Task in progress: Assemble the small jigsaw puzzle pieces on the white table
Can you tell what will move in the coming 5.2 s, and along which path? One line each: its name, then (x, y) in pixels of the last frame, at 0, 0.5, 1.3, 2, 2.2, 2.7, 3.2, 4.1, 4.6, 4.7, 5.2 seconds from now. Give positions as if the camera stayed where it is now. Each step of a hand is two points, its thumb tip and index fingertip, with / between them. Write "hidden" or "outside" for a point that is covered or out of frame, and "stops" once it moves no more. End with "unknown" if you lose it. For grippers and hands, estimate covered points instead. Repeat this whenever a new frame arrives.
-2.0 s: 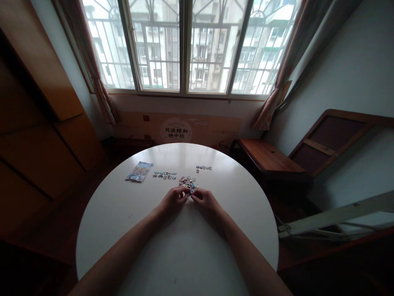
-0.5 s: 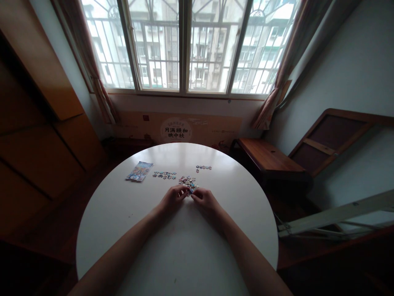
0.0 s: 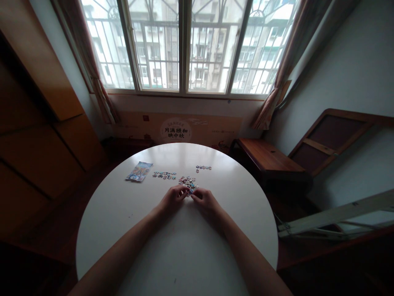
left hand: (188, 193)/(190, 191) (188, 193)/(190, 191) (159, 180)/(158, 179) (152, 181)/(151, 182) (153, 183)/(151, 182) (155, 180)/(152, 181) (154, 180)/(152, 181) (155, 179)/(151, 180) (174, 185)/(177, 184) (180, 190)/(183, 188) (183, 196)/(187, 191)
right hand: (192, 196)/(192, 199) (192, 196)/(193, 199) (193, 196)/(192, 198) (192, 196)/(192, 199) (192, 196)/(192, 198) (193, 196)/(192, 198) (193, 196)/(191, 198) (193, 196)/(191, 198) (192, 196)/(192, 198) (192, 195)/(191, 197) (196, 193)/(194, 190)

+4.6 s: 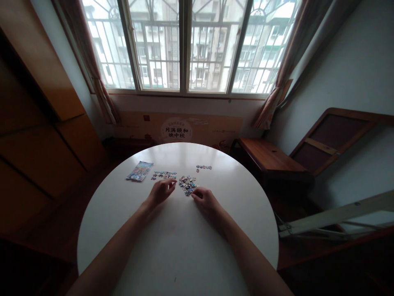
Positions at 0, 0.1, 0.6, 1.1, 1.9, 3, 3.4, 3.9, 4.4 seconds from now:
left hand: (174, 185)/(177, 183) (180, 190)/(183, 187) (184, 195)/(187, 191) (184, 194)/(187, 191) (184, 194)/(187, 190) (189, 197)/(189, 196) (189, 197)/(189, 196) (187, 195)/(188, 192) (186, 193)/(187, 191)
right hand: (192, 196)/(192, 198) (192, 195)/(192, 197) (196, 192)/(194, 189) (196, 194)/(194, 192) (197, 195)/(196, 195) (191, 197)/(191, 198) (191, 198)/(191, 196) stops

